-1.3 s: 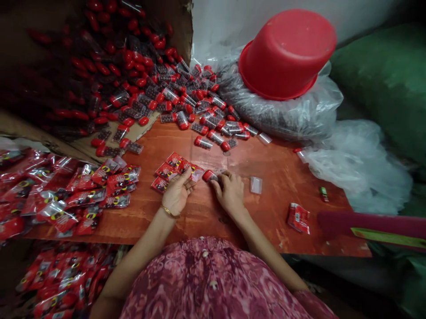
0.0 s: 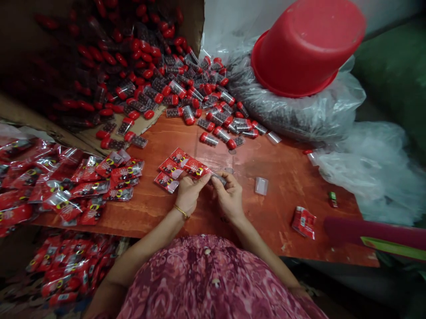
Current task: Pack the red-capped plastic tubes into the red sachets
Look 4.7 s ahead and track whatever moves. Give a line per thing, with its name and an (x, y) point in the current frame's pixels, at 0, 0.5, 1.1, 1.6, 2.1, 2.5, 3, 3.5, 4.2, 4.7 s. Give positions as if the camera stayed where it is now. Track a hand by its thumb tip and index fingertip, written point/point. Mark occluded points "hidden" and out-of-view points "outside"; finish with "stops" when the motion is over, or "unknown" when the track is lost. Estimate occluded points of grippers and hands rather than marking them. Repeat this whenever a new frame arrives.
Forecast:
red-capped plastic tube: (216, 179) (207, 178) (201, 184) (197, 179) (182, 172) hidden hidden hidden hidden hidden
red printed sachet: (197, 168) (189, 165) (184, 164) (187, 164) (174, 168) hidden hidden hidden hidden hidden
red-capped plastic tube: (235, 143) (235, 143) (235, 143) (235, 143) (235, 143) (235, 143) (228, 147) (222, 160) (229, 157) (229, 157)
red printed sachet: hidden hidden hidden hidden hidden (179, 162) (179, 162) (183, 158) (196, 162) (196, 166)
left hand: (212, 173)/(208, 175) (203, 165)/(207, 167) (201, 168)/(206, 170) (195, 167)/(204, 173) (181, 174)/(192, 177) outside/(35, 196) (143, 167)/(143, 161) (181, 158)/(182, 156) (191, 165)/(190, 168) (198, 159)/(193, 168)
right hand: (213, 178)/(214, 177) (203, 179)/(204, 175) (199, 191)/(199, 180) (198, 187)/(200, 181) (185, 181)/(196, 172) (212, 171)/(207, 176) (221, 152)/(225, 143) (217, 165)/(222, 153) (204, 156)/(200, 165) (210, 162)/(200, 167)

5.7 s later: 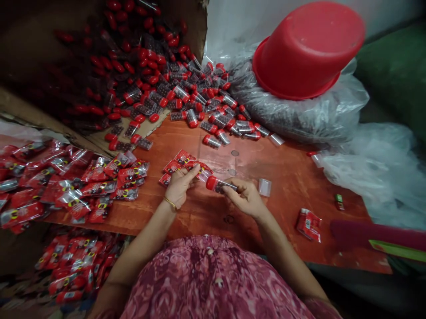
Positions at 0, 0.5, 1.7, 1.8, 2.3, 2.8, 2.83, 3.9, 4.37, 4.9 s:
red-capped plastic tube: (219, 185) (216, 186) (214, 177) (211, 178) (214, 182) (211, 182) (211, 181) (212, 172) (199, 170) hidden
red printed sachet: (200, 170) (201, 166) (202, 161) (202, 161) (197, 162) (202, 163) (201, 163) (202, 160) (194, 163) hidden
left hand: (203, 164)/(199, 172) (210, 172)/(206, 170) (204, 165)/(202, 173) (202, 165)/(201, 174) (198, 159)/(193, 169) (202, 166)/(199, 177) (203, 167)/(200, 177) (211, 168)/(211, 176) (203, 168)/(203, 183) (5, 200)/(42, 175)
right hand: (221, 187)/(223, 194) (220, 183)/(222, 195) (221, 181)/(216, 186) (217, 183)/(214, 189) (220, 183)/(217, 191) (218, 181)/(217, 192) (219, 181)/(217, 191) (211, 176)/(209, 181) (203, 176)/(204, 177) (206, 144)/(206, 139)

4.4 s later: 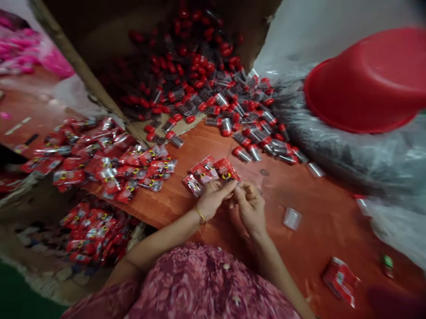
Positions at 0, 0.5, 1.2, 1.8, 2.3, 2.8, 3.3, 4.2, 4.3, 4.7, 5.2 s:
red-capped plastic tube: (242, 154) (240, 152) (249, 184) (250, 184) (256, 186) (266, 189) (266, 189) (250, 203) (247, 205) (246, 198) (242, 192)
red printed sachet: hidden (212, 165) (212, 165) (214, 163) (213, 162) (230, 169) (226, 176) (230, 183) (229, 182) (233, 180) (232, 173)
left hand: (237, 179)/(231, 194) (66, 161)/(96, 148) (216, 167)/(211, 162) (216, 163)/(213, 164) (214, 157)/(213, 159) (232, 172)/(225, 184) (232, 173)/(225, 176) (237, 182)/(232, 185) (236, 183)/(231, 185) (247, 192)/(238, 186) (249, 183)/(242, 184)
right hand: (233, 187)/(232, 188) (236, 154)/(237, 149) (245, 189)/(245, 177) (246, 188)/(246, 177) (248, 184)/(245, 177) (244, 169)/(239, 180) (245, 185)/(237, 182) (259, 204)/(248, 207) (257, 205)/(245, 208) (255, 200)/(243, 195) (247, 194)/(240, 189)

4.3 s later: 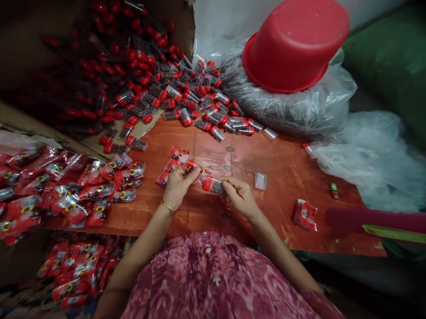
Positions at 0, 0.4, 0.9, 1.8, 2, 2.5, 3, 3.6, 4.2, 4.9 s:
red-capped plastic tube: (213, 185) (212, 179) (205, 175) hidden hidden hidden hidden hidden hidden hidden
red printed sachet: (196, 170) (198, 167) (195, 161) hidden hidden hidden hidden hidden hidden hidden
red-capped plastic tube: (217, 133) (217, 133) (217, 133) (216, 136) (213, 156) (215, 164) hidden hidden (220, 161) (222, 170)
red printed sachet: hidden hidden hidden (180, 155) (181, 156) (182, 156) (199, 154) (201, 155) (192, 160) (191, 165)
left hand: (200, 169)/(198, 172) (210, 174)/(204, 171) (208, 165)/(206, 168) (88, 167)/(121, 156) (182, 154)/(178, 151) (183, 154)/(186, 157) (193, 154)/(196, 158) (197, 169)/(191, 159) (196, 161)/(194, 168) (194, 161)/(190, 170)
right hand: (222, 182)/(215, 189) (221, 179)/(212, 177) (212, 175)/(207, 173) (214, 139)/(211, 135) (216, 161)/(210, 155) (212, 166)/(210, 160) (205, 153)/(207, 166) (211, 150)/(211, 162) (204, 162)/(201, 175) (230, 170)/(221, 171)

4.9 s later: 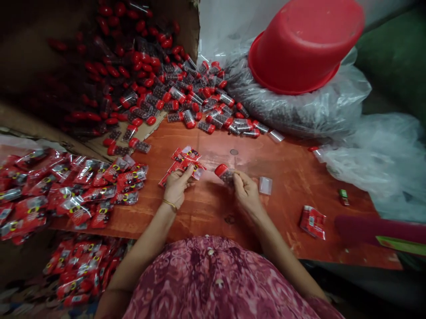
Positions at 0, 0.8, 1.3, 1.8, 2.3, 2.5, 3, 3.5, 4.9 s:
red-capped plastic tube: (226, 175) (217, 187) (216, 185) (214, 178) (198, 167) (189, 155) hidden hidden hidden
red printed sachet: (194, 168) (200, 173) (202, 170) (200, 172) (188, 162) (183, 160) hidden hidden hidden
handful of red-capped tubes: hidden hidden hidden hidden hidden hidden (198, 98) (217, 134) (244, 158)
left hand: (197, 165)/(193, 173) (203, 169)/(200, 178) (208, 175)/(203, 176) (213, 177)/(208, 178) (195, 164)/(196, 164) (190, 163)/(192, 164) unknown
right hand: (234, 175)/(225, 175) (218, 185)/(217, 189) (219, 185)/(216, 186) (212, 178)/(212, 184) (195, 171)/(198, 169) (188, 163)/(187, 157) (180, 93)/(190, 80) (196, 132)/(199, 118) (206, 172)/(203, 168)

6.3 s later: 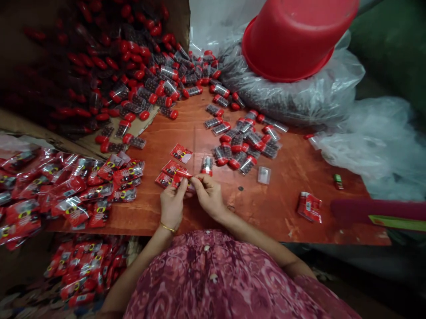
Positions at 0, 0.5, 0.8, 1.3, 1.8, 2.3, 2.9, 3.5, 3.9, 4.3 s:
red-capped plastic tube: (207, 166) (205, 169) (201, 168) (205, 185) (201, 181) (195, 174) hidden hidden hidden hidden
red printed sachet: (184, 177) (179, 173) (172, 172) (185, 175) (187, 168) (188, 169) hidden hidden hidden hidden
red-capped plastic tube: hidden hidden hidden (219, 157) (219, 157) (219, 157) (218, 157) (214, 159) (229, 157) (216, 159)
red printed sachet: (182, 153) (182, 153) (182, 153) (182, 153) (182, 153) (182, 153) (182, 153) (184, 155) (197, 156) (195, 159)
left hand: (190, 181)/(191, 185) (181, 169)/(180, 177) (174, 167)/(174, 175) (189, 170)/(189, 177) (199, 175)/(194, 173) (199, 172)/(197, 176) (97, 166)/(117, 163) (184, 155)/(186, 153) (196, 161)/(197, 164) (195, 159)/(191, 164)
right hand: (195, 177)/(191, 182) (211, 164)/(202, 159) (207, 169)/(202, 166) (213, 185)/(207, 187) (209, 182)/(203, 179) (203, 178)/(205, 177) (222, 151)/(227, 148) (216, 157)/(214, 154) (204, 155)/(204, 165) (220, 160)/(222, 153)

